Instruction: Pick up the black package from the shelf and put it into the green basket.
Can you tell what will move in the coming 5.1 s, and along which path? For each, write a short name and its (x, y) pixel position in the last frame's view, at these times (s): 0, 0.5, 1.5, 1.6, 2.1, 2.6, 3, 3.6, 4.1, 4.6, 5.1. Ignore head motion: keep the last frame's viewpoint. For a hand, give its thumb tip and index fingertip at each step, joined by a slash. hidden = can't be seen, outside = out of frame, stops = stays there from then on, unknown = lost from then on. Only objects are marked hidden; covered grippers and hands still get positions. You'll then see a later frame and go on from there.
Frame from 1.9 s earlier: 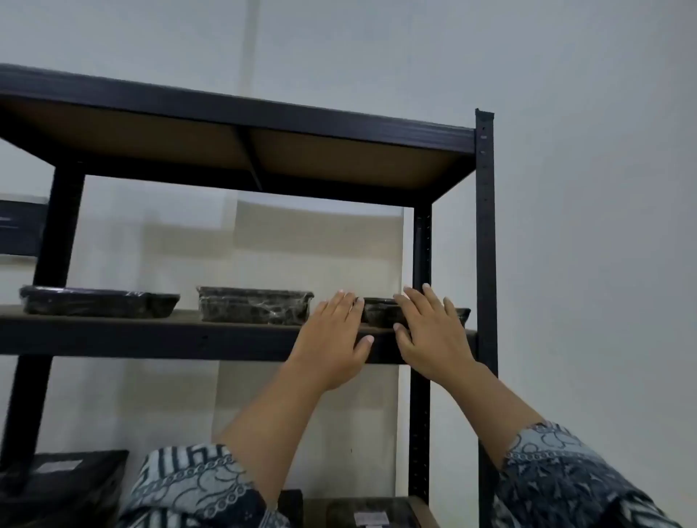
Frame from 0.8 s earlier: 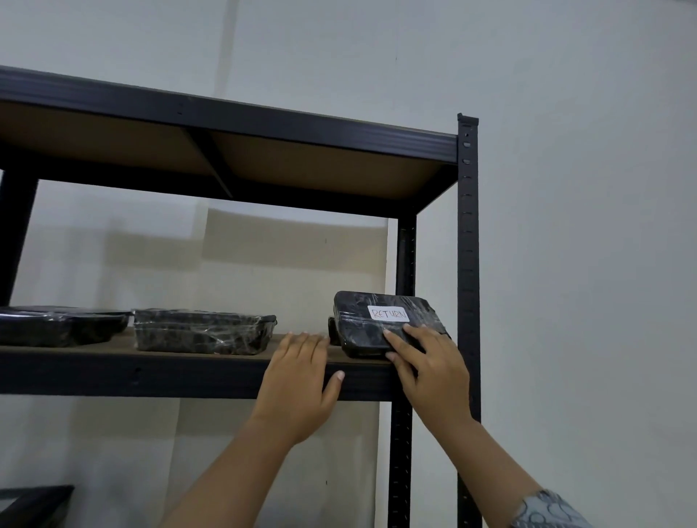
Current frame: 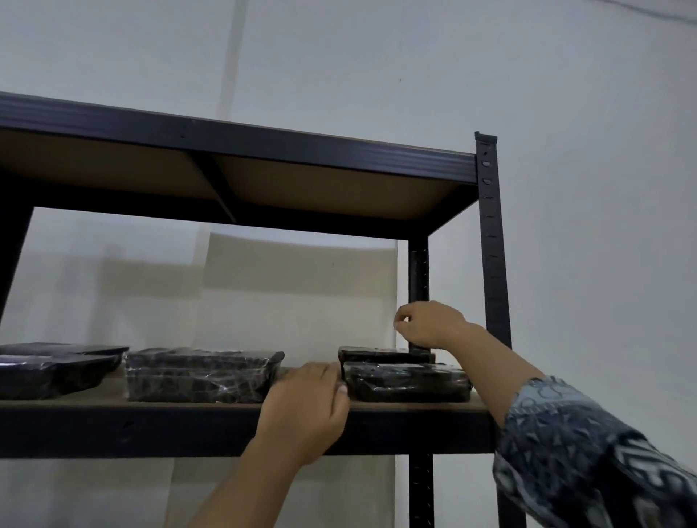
flat black wrapped package: (386, 355) (379, 353) (362, 300) (369, 300) (419, 405) outside outside outside outside outside outside
left hand: (345, 378)/(343, 361) (345, 380)/(344, 350) (344, 383)/(339, 365) (344, 383)/(335, 364) (338, 465)/(331, 405) outside outside outside outside outside outside
right hand: (398, 319)/(394, 320) (385, 345)/(405, 347) (377, 307)/(402, 275) (385, 308)/(412, 271) (443, 414)/(472, 345) outside outside outside outside outside outside

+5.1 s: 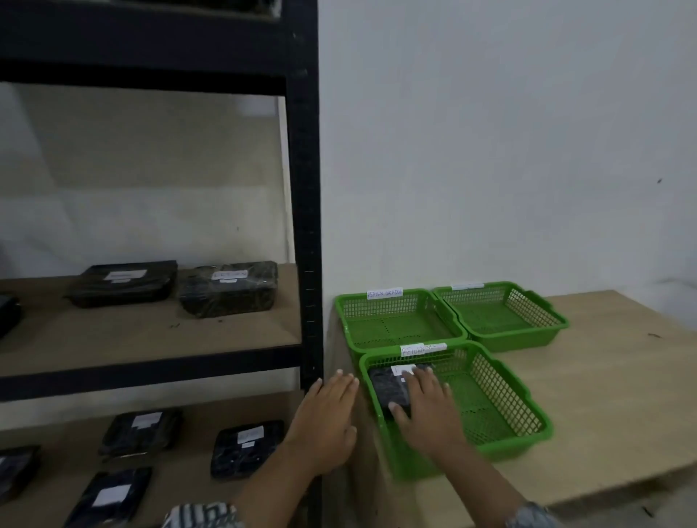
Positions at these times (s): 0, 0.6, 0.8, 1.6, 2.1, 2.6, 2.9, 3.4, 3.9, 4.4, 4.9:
deep black wrapped package: outside outside outside outside outside outside outside outside outside (287, 316) (447, 378)
left hand: (356, 416)/(357, 367) (101, 362)/(93, 285) outside outside outside outside outside outside outside (172, 360)/(199, 297) (376, 401)/(375, 357)
right hand: (390, 395)/(404, 364) (119, 348)/(160, 284) (29, 280)/(62, 211) outside outside outside outside outside (3, 176)/(85, 118) (294, 333)/(369, 307) (465, 381)/(496, 356)

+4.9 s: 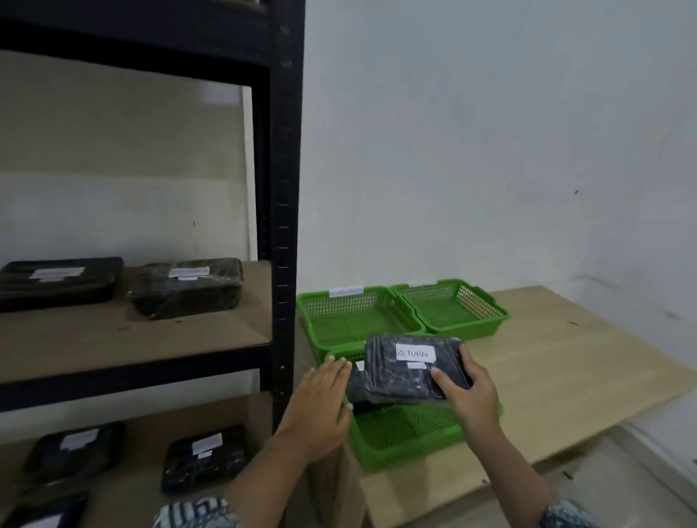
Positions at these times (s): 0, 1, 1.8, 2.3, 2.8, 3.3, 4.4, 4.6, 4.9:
deep black wrapped package: (415, 368) (390, 423) (405, 417) (405, 417) hidden hidden hidden hidden hidden
left hand: (352, 394)/(349, 352) (364, 430)/(346, 390) (336, 431)/(330, 378) (123, 385)/(120, 312) outside outside outside outside outside
right hand: (432, 369)/(458, 345) (405, 413)/(414, 383) (348, 431)/(357, 413) (151, 348)/(180, 304) outside outside outside outside outside

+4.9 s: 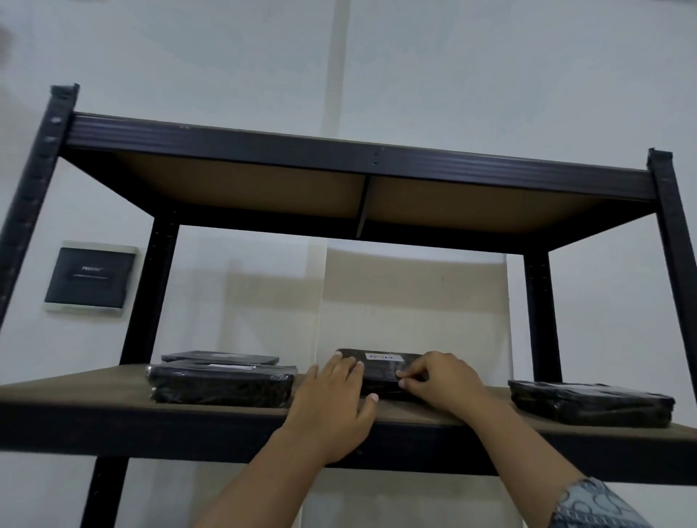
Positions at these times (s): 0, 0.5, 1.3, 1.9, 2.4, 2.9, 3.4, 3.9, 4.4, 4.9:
black wrapped package: (221, 385) (221, 385) (226, 367) (228, 375) (232, 385) stops
smooth black package: (220, 358) (220, 358) (220, 358) (220, 358) (220, 358) (214, 362) (219, 345) (224, 296) (224, 344) outside
left hand: (373, 387)/(363, 351) (247, 335)/(249, 292) (121, 379)/(143, 345) (128, 378)/(148, 351) (155, 373)/(173, 354) (152, 375)/(172, 357) (147, 378)/(173, 359) (140, 371)/(166, 351) (77, 483)/(116, 421) outside
right hand: (397, 379)/(393, 372) (298, 352)/(297, 331) (236, 381)/(250, 351) (242, 372)/(256, 364) (223, 322)/(242, 324) (244, 359)/(263, 360) (245, 350)/(251, 331) (252, 301)/(267, 276) (275, 378)/(292, 325) outside

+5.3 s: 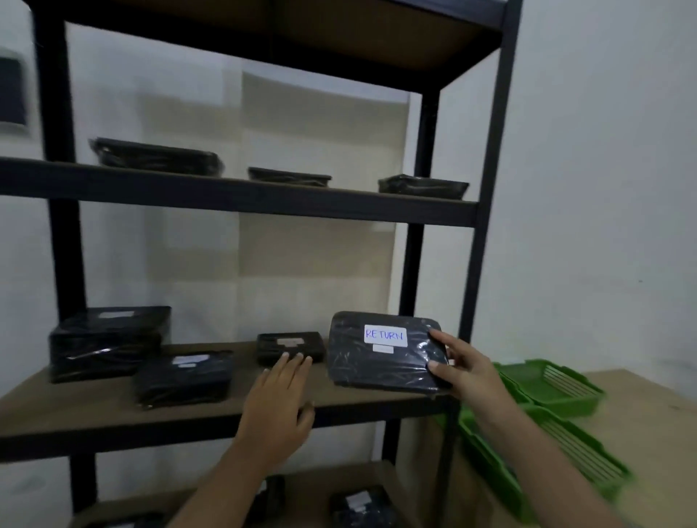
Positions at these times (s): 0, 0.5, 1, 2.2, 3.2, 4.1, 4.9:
smooth black package: (387, 352) (540, 443) (561, 452) (551, 455) stops
left hand: (310, 399)/(306, 356) (463, 470)/(456, 428) (509, 459)/(504, 431) (511, 465)/(488, 436) (482, 458)/(472, 424) (360, 380)/(343, 364) (356, 382)/(341, 372)
right hand: (426, 366)/(428, 333) (591, 467)/(583, 433) (600, 466)/(605, 446) (556, 461)/(569, 467) (488, 450)/(480, 429) (392, 363)/(389, 339) (399, 377)/(398, 357)

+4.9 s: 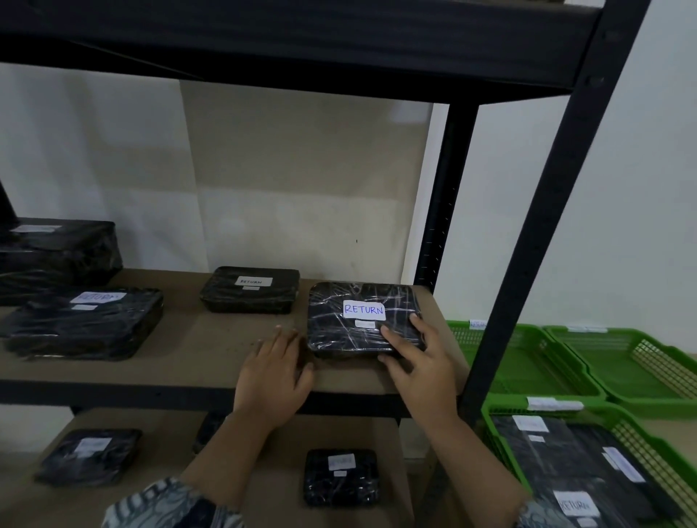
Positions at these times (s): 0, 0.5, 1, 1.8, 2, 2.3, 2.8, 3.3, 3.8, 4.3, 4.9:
shiny black wrapped package: (364, 319) (393, 392) (525, 520) (567, 381) (534, 360) (497, 356) (477, 349) (480, 353) stops
left hand: (310, 359)/(302, 335) (316, 440)/(305, 387) outside/(401, 480) (532, 444)/(515, 420) (513, 411)/(495, 396) (485, 383)/(465, 357) (481, 385)/(460, 361) (494, 388)/(474, 359) (541, 436)/(523, 390) outside/(446, 465) (278, 420)/(254, 364)
right hand: (383, 357)/(385, 329) (418, 450)/(420, 414) outside (584, 420)/(583, 392) (551, 386)/(546, 364) (514, 369)/(506, 354) (496, 368)/(484, 347) (506, 375)/(499, 356) (547, 438)/(536, 413) outside/(489, 494) (302, 421)/(305, 366)

